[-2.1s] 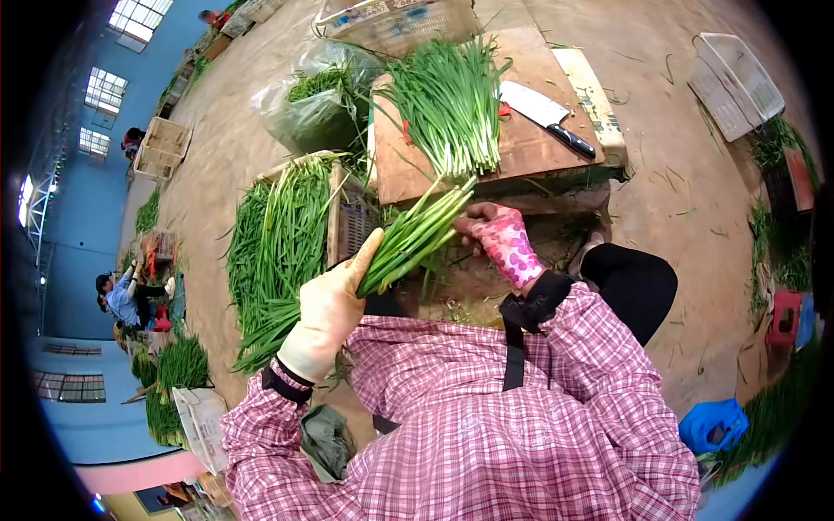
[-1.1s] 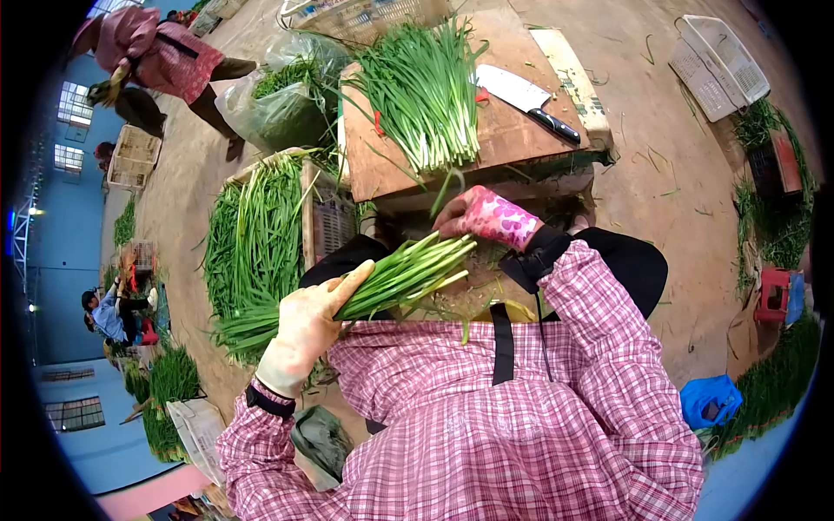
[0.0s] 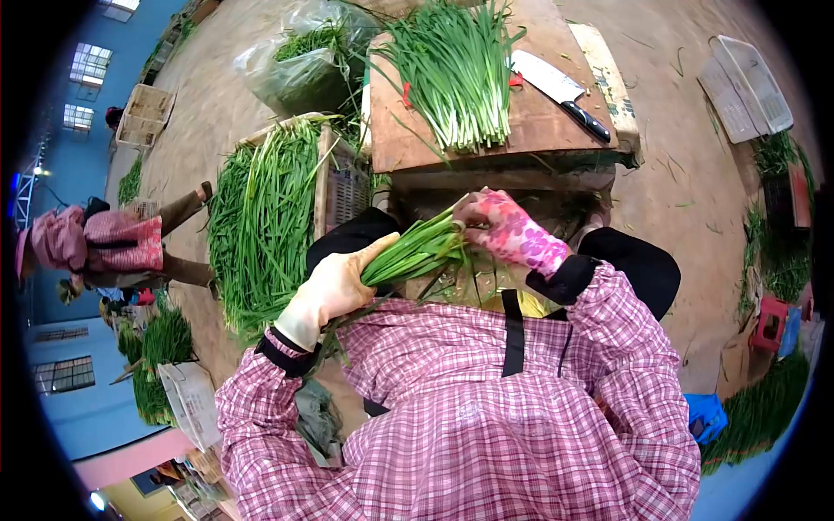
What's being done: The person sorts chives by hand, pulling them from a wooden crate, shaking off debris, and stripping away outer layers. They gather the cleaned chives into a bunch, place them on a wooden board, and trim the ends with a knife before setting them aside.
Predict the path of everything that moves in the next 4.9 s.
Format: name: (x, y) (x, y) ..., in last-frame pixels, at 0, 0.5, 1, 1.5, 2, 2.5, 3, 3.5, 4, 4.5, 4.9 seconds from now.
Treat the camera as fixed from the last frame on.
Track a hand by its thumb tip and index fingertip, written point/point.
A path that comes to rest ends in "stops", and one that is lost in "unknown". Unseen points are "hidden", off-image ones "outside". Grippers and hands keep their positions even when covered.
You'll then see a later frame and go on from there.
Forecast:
small bunch of green chives: (384, 266) (375, 249) (373, 258) (366, 248) (363, 249) (360, 245) (379, 263) (367, 266) (387, 269) (379, 270) (378, 275)
left hand: (372, 295)/(391, 234) (362, 283)/(371, 223) (355, 293)/(367, 236) (358, 293)/(369, 253) (362, 295)/(371, 263) (362, 294)/(370, 262) (366, 294)/(374, 259) (355, 308)/(362, 268) (371, 302)/(379, 258) (362, 305)/(368, 259) (348, 304)/(370, 252)
right hand: (459, 235)/(454, 222) (529, 203)/(528, 187) (500, 218)/(495, 214) (463, 223)/(468, 223) (470, 196)/(480, 196) (511, 167)/(509, 176) (432, 206)/(445, 189) (527, 225)/(538, 205) (473, 187)/(482, 176) (514, 211)/(520, 187) (482, 203)/(480, 195)

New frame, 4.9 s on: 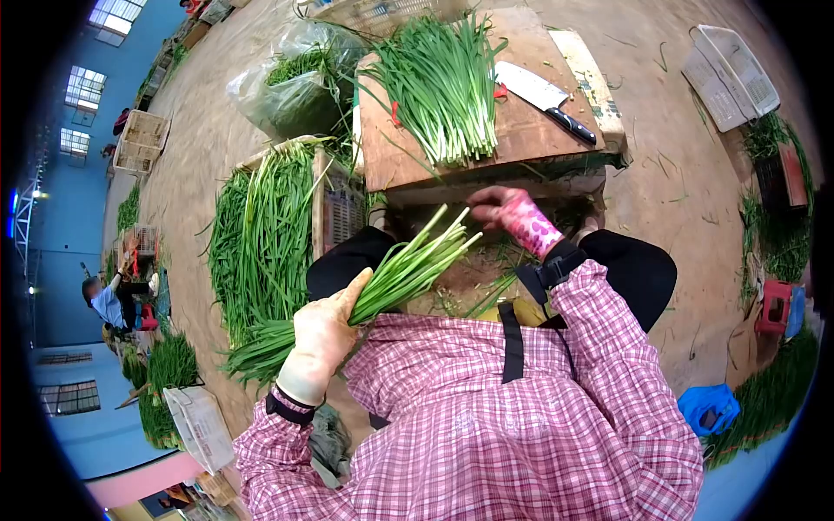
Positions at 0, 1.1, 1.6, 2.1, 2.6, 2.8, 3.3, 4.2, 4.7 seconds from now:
small bunch of green chives: (375, 290) (376, 281) (386, 281) (382, 281) (387, 276) (393, 277) (378, 273) (609, 143) (748, 57)
left hand: (348, 319)/(366, 268) (369, 332)/(379, 301) (385, 327)/(394, 295) (381, 326)/(392, 298) (387, 322)/(396, 295) (393, 326)/(401, 296) (382, 320)/(388, 288) (557, 243)/(587, 195) (572, 186)/(641, 240)
right hand: (472, 215)/(471, 206) (487, 212)/(484, 203) (444, 248)/(445, 241) (467, 234)/(462, 227) (484, 232)/(476, 214) (463, 246)/(456, 233) (533, 198)/(522, 201) (694, 20)/(653, 14) unknown

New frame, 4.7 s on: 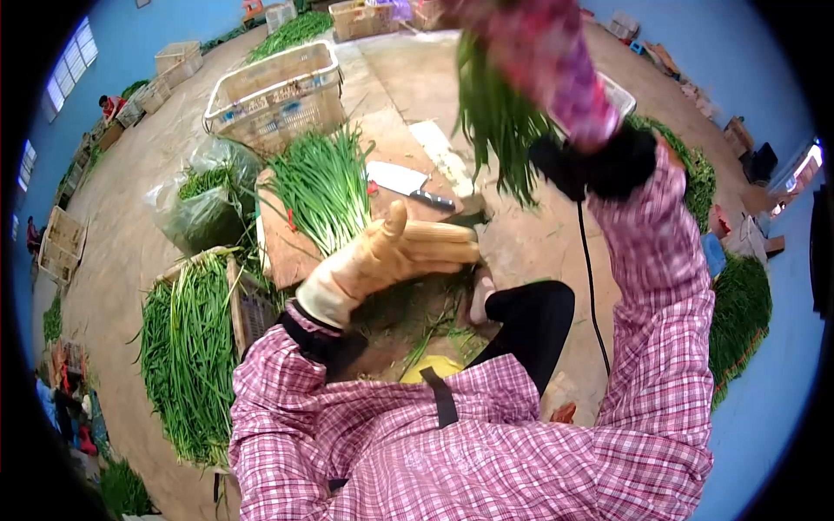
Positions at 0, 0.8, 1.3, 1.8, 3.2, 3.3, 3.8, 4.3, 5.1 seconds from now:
small bunch of green chives: (495, 91) (290, 261) (253, 171) (210, 231) (221, 359) (224, 355) (208, 363) (209, 382) (205, 400)
left hand: (395, 205)/(467, 234) (317, 275)/(321, 263) (292, 220)/(277, 198) (258, 233)/(257, 222) (265, 445)/(262, 424) (269, 445)/(264, 425) (250, 438)/(251, 422) (241, 437)/(242, 421) (242, 455)/(243, 446)
right hand: (445, 54)/(433, 38) (357, 297)/(361, 280) (255, 221)/(258, 194) (287, 259)/(295, 211) (266, 175)/(259, 172) (238, 191)/(233, 191) (199, 192)/(193, 203) (185, 286)/(190, 287) (181, 276)/(184, 279)

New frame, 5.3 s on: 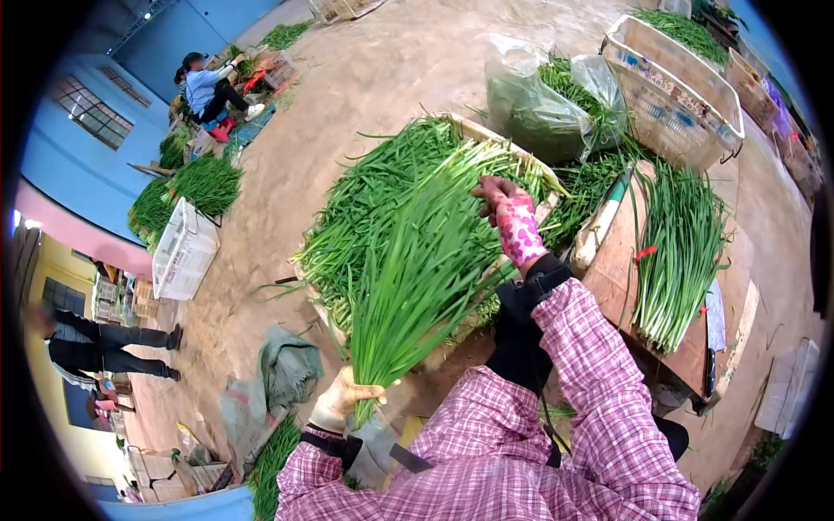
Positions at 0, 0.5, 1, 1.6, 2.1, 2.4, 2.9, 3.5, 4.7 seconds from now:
small bunch of green chives: (401, 300) (399, 305) (409, 304) (396, 315) (394, 309) (432, 288) (438, 289) (445, 287) (696, 187)
left hand: (382, 391)/(388, 380) (379, 391)/(385, 382) (385, 390)/(392, 379) (373, 397)/(383, 384) (388, 385)/(398, 363) (429, 381)/(435, 355) (445, 364)/(445, 346) (441, 368)/(439, 353) (670, 287)/(663, 226)
right hand: (484, 179)/(480, 178) (487, 191)/(479, 194) (451, 239)/(446, 243) (525, 186)/(522, 179) (460, 354)/(480, 341) (463, 285)/(462, 288) (508, 257)/(509, 251) (474, 296)/(474, 290) (681, 252)/(681, 227)

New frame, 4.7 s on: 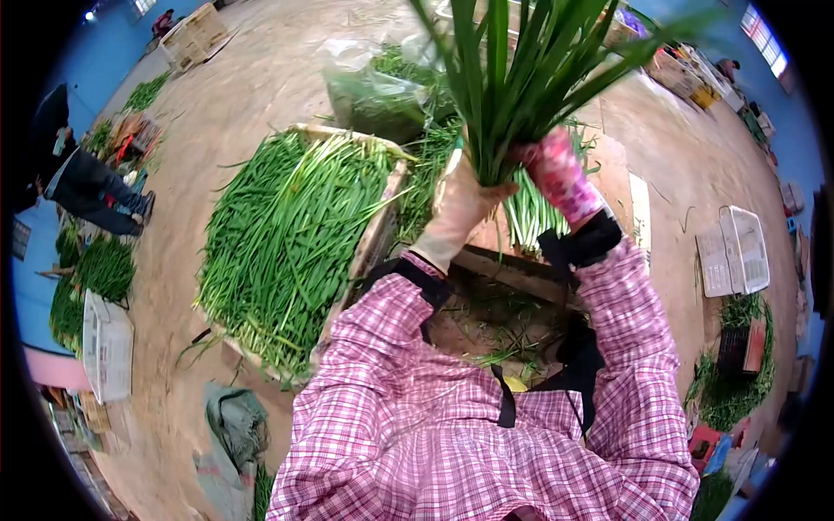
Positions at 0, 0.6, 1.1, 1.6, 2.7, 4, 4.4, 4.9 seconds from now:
small bunch of green chives: (502, 91) (416, 178) (443, 205) (434, 208) (456, 200) (518, 186) (488, 199) (515, 208)
left hand: (516, 185)/(490, 139) (443, 186)/(442, 166) (462, 225)/(464, 203) (462, 230)/(461, 210) (492, 248)/(498, 229) (527, 205)/(530, 203) (514, 216)/(517, 217) (520, 215)/(523, 214)
right hand: (502, 146)/(494, 126) (499, 260)/(506, 242) (505, 253)/(503, 252) (508, 265)/(509, 247) (493, 314)/(497, 315) (511, 285)/(507, 282) (521, 293)/(538, 272) (537, 328)/(544, 328)

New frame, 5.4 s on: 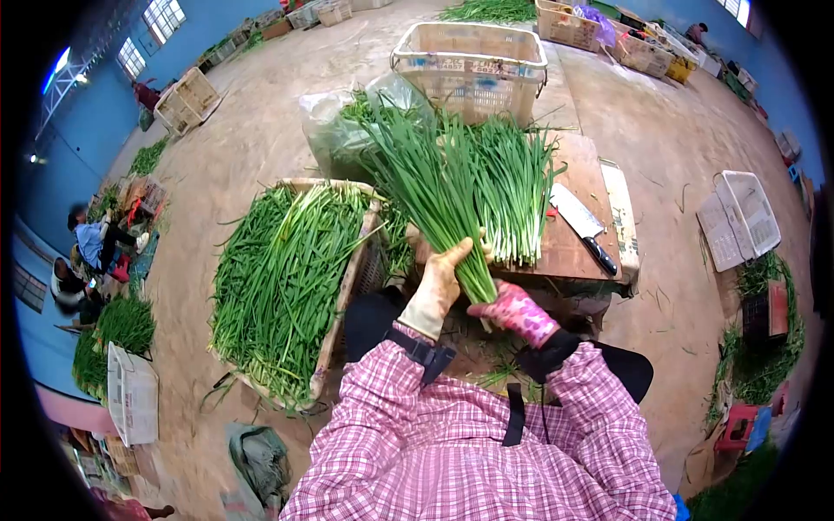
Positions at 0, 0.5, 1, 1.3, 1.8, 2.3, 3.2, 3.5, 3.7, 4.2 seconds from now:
small bunch of green chives: (440, 215) (470, 194) (515, 138) (517, 175) (519, 179) (519, 179) (519, 179) (513, 182) (514, 188) (519, 197)
red tie strip: (551, 214) (551, 214) (551, 214) (551, 214) (551, 214) (551, 214) (555, 215) (538, 210) (533, 216) (557, 210)
left hand: (469, 237)/(475, 230) (490, 240)/(496, 234) (512, 145)/(500, 151) (482, 189)/(479, 170) (526, 220)/(530, 207) (482, 181)/(477, 168) (466, 208)/(467, 204) (507, 200)/(507, 198) (529, 209)/(526, 209) (500, 212)/(498, 205)
right hand: (469, 311)/(475, 295) (482, 303)/(485, 293) (509, 210)/(510, 221) (504, 228)/(504, 240) (510, 257)/(505, 266) (550, 232)/(549, 229) (560, 211)/(564, 213) (542, 199)/(541, 197) (534, 200)/(533, 197) (561, 200)/(561, 194)

